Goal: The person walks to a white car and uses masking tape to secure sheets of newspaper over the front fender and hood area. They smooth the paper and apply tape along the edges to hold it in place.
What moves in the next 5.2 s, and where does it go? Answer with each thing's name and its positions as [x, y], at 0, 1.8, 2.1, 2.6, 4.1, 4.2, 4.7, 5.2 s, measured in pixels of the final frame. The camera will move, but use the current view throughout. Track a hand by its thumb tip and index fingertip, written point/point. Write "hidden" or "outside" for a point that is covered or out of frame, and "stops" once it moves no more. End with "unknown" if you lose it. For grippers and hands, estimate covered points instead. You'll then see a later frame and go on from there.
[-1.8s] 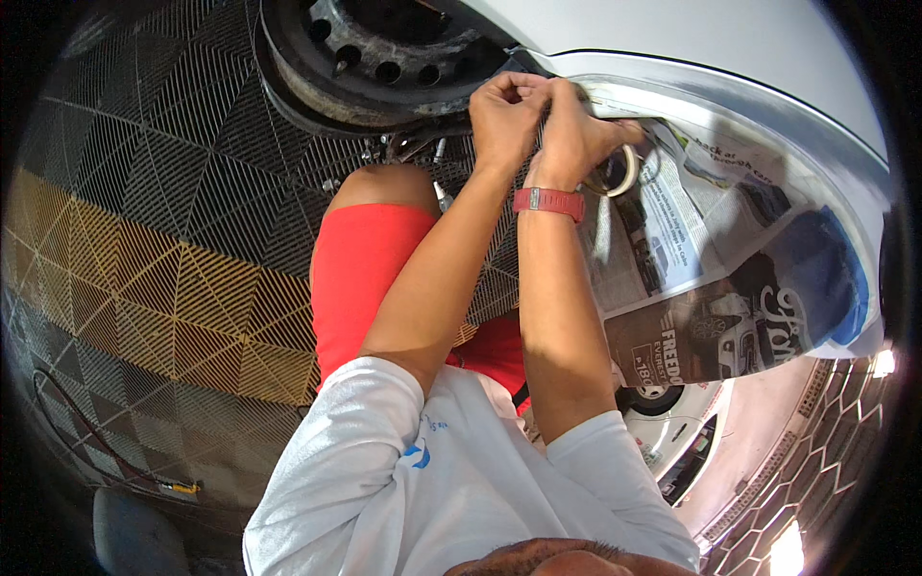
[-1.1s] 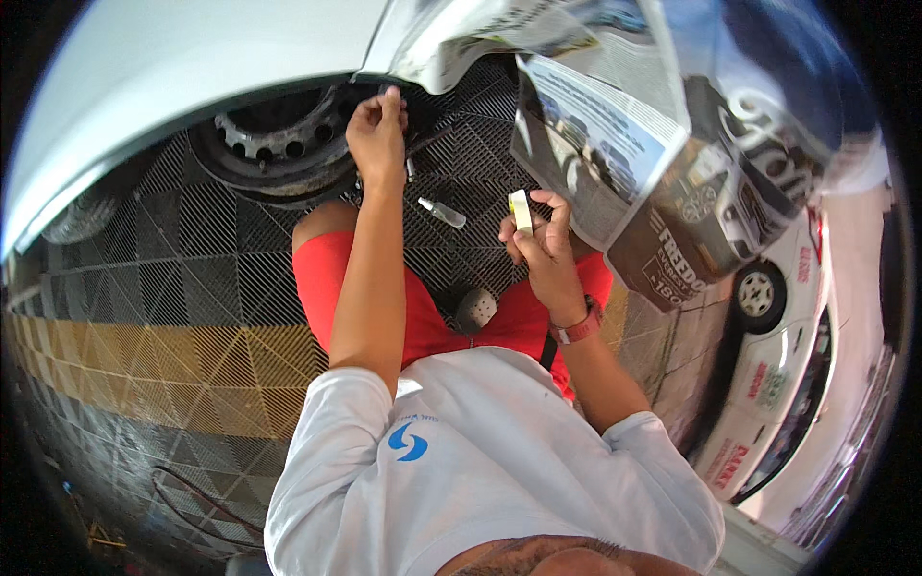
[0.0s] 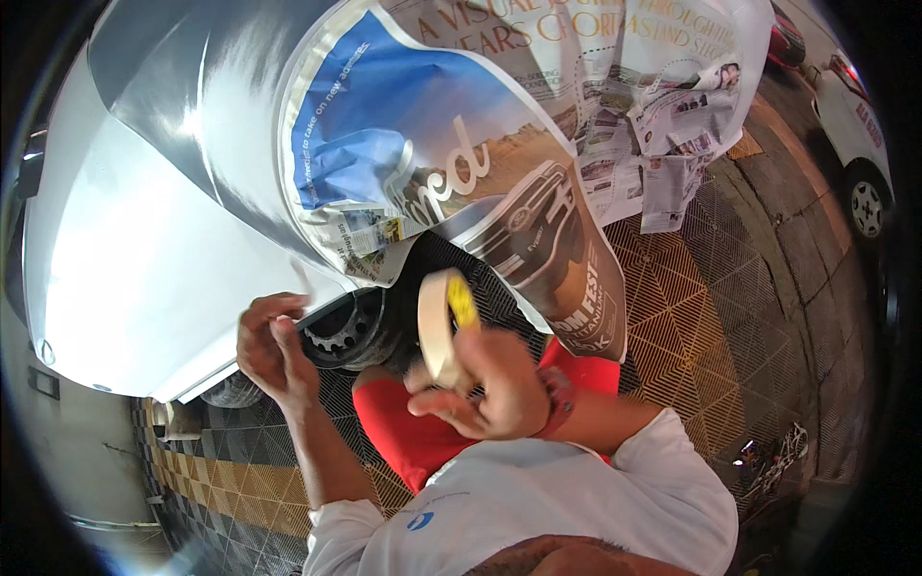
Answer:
roll of masking tape: [447, 325] [663, 61] [673, 70] [673, 62] outside outside [652, 13] [507, 288]
newspaper sheet with Ford ad: [454, 194] [457, 151] [466, 138] [480, 141] [486, 147] [488, 147] [475, 143] [511, 133]
strip of masking tape: [301, 276] [627, 41] [635, 46] [632, 40] hidden hidden hidden hidden
left hand: [270, 322]/[281, 307] [367, 17]/[362, 6] [390, 27]/[377, 5] [398, 40]/[389, 25] [385, 27]/[378, 20] [387, 26]/[379, 21] [361, 46]/[324, 40] [487, 264]/[478, 258]
right hand: [412, 412]/[414, 374] [611, 50]/[639, 42] [615, 56]/[644, 52] [614, 48]/[645, 44] outside outside [529, 23]/outside [508, 309]/[500, 255]

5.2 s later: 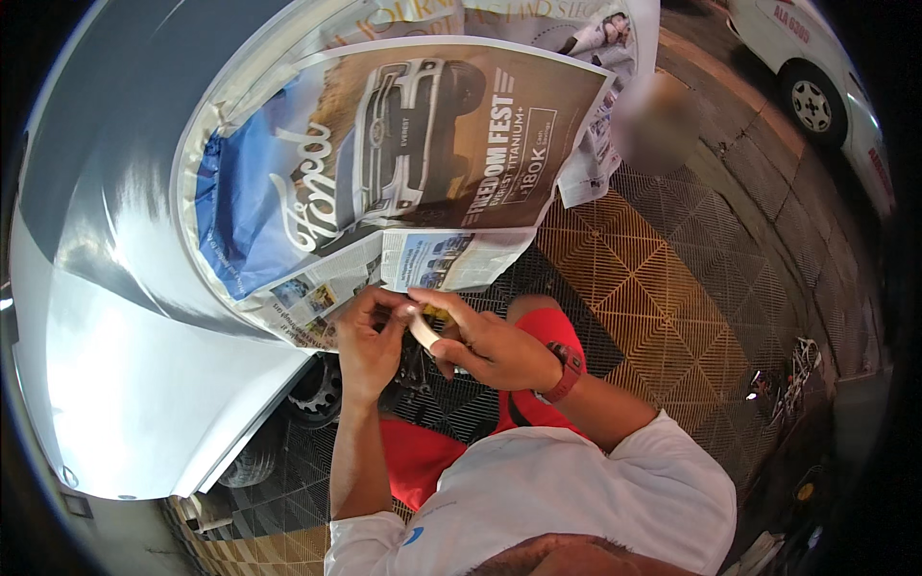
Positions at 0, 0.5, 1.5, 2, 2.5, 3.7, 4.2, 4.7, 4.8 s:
roll of masking tape: [429, 328] [533, 278] [599, 56] [562, 30] [548, 11] [496, 63] [433, 253] [499, 157] [496, 119]
newspaper sheet with Ford ad: [403, 173] [403, 173] [391, 172] [386, 169] [382, 161] [378, 168] [370, 167] stops
strip of masking tape: hidden hidden hidden hidden hidden hidden [397, 244] [417, 197] [423, 184]
left hand: [411, 307]/[401, 305] [392, 279]/[380, 277] [388, 167]/[392, 87] [394, 129]/[389, 56] unknown
right hand: [435, 348]/[416, 299] [498, 329]/[511, 295] [533, 68]/[537, 69] [477, 38]/[497, 38] [448, 22]/[480, 17] [435, 74]/[462, 38] [431, 275]/[419, 230] [450, 181]/[457, 138] [436, 149]/[436, 117]

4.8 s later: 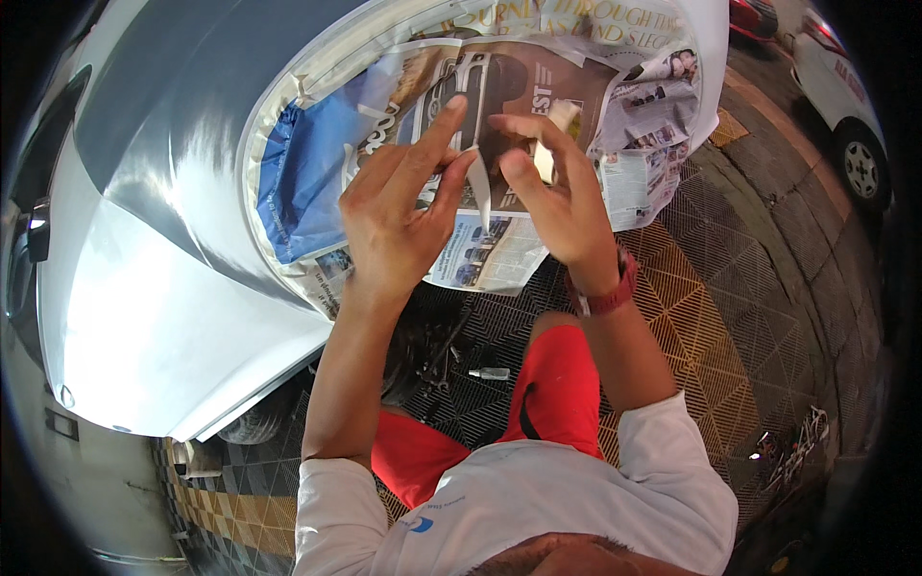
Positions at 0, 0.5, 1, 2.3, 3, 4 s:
roll of masking tape: [556, 137] [558, 47] [552, 33] [505, 296] [545, 224] [647, 101]
strip of masking tape: [480, 187] [455, 52] [433, 34] hidden hidden hidden
left hand: [459, 160]/[451, 130] [429, 57]/[412, 59] [416, 40]/[386, 49] [388, 246]/[387, 244] [506, 262]/[498, 243] [328, 154]/[292, 106]
right hand: [496, 156]/[500, 126] [487, 54]/[501, 52] [455, 34]/[492, 36] [478, 330]/[485, 303] [501, 268]/[507, 257] [606, 59]/[609, 70]

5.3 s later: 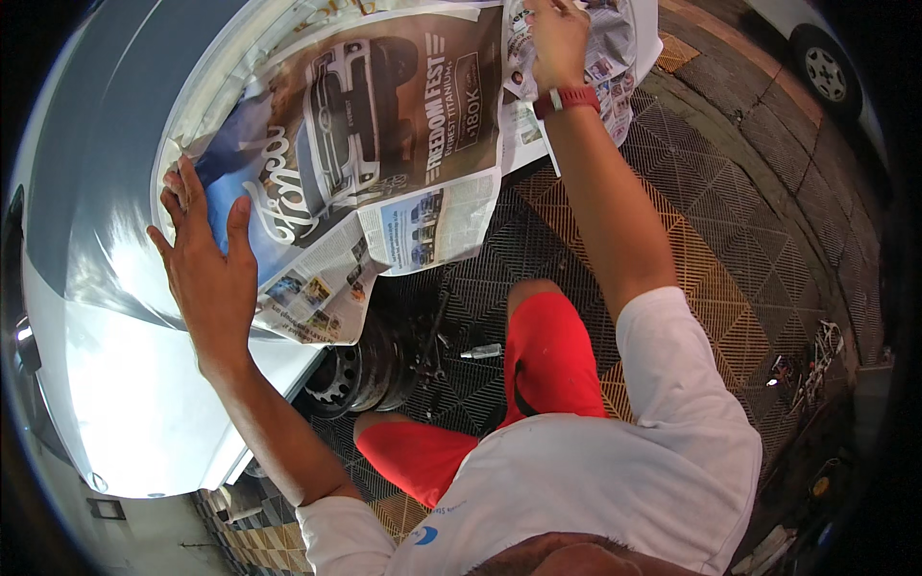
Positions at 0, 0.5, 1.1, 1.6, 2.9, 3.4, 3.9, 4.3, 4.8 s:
roll of masking tape: [568, 17] [452, 289] [518, 256] [613, 155] [567, 67] [582, 103] [545, 269] [414, 356] [378, 374]
newspaper sheet with Ford ad: [353, 166] [343, 178] [343, 178] [343, 178] [348, 186] [375, 185] stops
left hand: [239, 197]/[188, 158] [430, 303]/[421, 284] [428, 276]/[436, 266] [539, 214]/[530, 212] [523, 191]/[530, 186] [549, 212]/[555, 211] [343, 364]/[333, 362] [386, 355]/[380, 343] [353, 376]/[360, 377]
right hand: outside [442, 322]/[429, 263] [479, 273]/[491, 251] [574, 159]/[574, 154] [499, 86]/[529, 78] [508, 93]/[553, 82] [520, 275]/[533, 254] [417, 370]/[398, 323] [384, 391]/[384, 384]

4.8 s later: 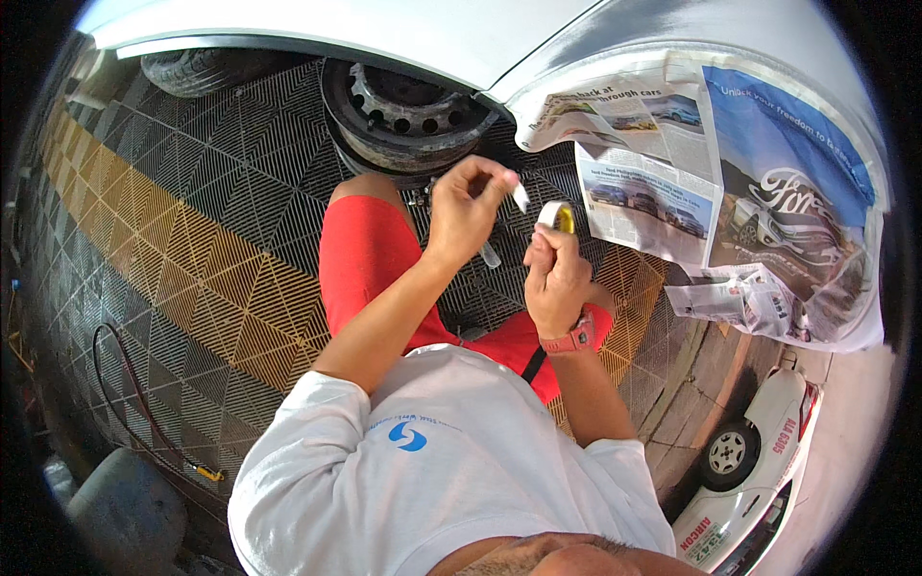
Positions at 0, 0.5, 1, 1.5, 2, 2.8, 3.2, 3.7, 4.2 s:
roll of masking tape: [555, 223] [653, 183] [652, 146] [648, 135] [650, 133] [658, 205] [553, 218] [546, 211] [546, 261]
newspaper sheet with Ford ad: [713, 173] [720, 180] [730, 185] [727, 182] [728, 179] [724, 169] stops
strip of masking tape: [519, 194] [524, 126] [560, 109] hidden hidden hidden hidden hidden hidden
left hand: [512, 173]/[507, 180] [532, 123]/[523, 112] [559, 94]/[549, 88] [547, 91]/[527, 97] [550, 90]/[534, 103] [507, 123]/[504, 132] [535, 167]/[534, 165] [519, 175]/[515, 175] [522, 104]/[508, 114]
right hand: [531, 236]/[537, 232] [606, 153]/[611, 160] [573, 110]/[586, 111] [558, 95]/[574, 91] [563, 89]/[580, 85] [584, 147]/[606, 160] [540, 220]/[568, 194] [535, 207]/[540, 210] [542, 262]/[539, 264]

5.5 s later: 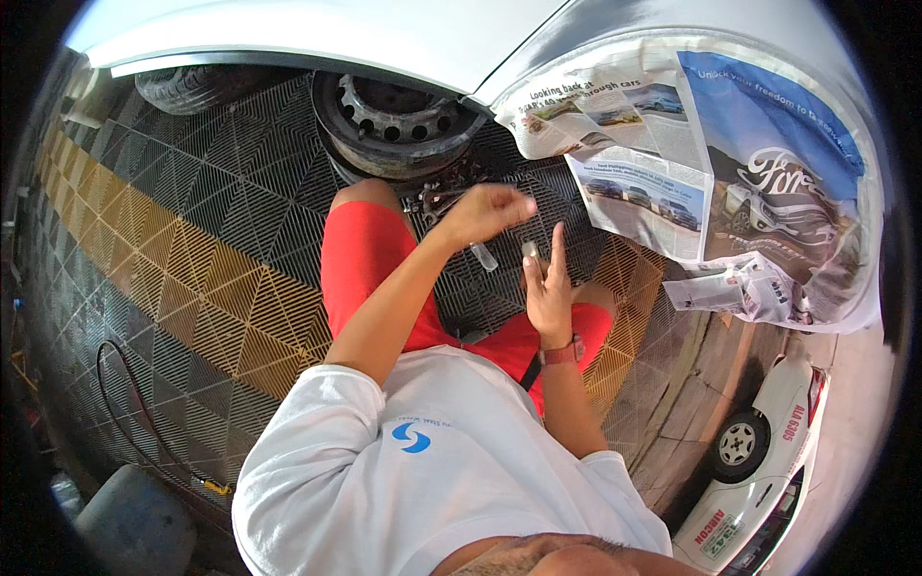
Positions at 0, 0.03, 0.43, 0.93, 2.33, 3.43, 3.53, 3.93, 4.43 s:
roll of masking tape: [532, 256] [533, 251] [540, 245] [612, 285] [554, 373] [648, 537] [667, 536] [813, 466] [872, 340]
left hand: [526, 182]/[522, 193] [530, 212]/[525, 215] [529, 210]/[521, 210] [490, 117]/[484, 125] [409, 334]/[399, 309] [484, 483]/[471, 465] [524, 466]/[507, 446] [584, 413]/[562, 396] [777, 336]/[761, 308]
right hand: [530, 259]/[547, 230] [529, 256]/[552, 225] [534, 241]/[535, 238] [611, 282]/[609, 282] [549, 373]/[549, 354] [648, 539]/[658, 520] [674, 536]/[678, 518] [821, 459]/[818, 449] [877, 315]/[877, 309]

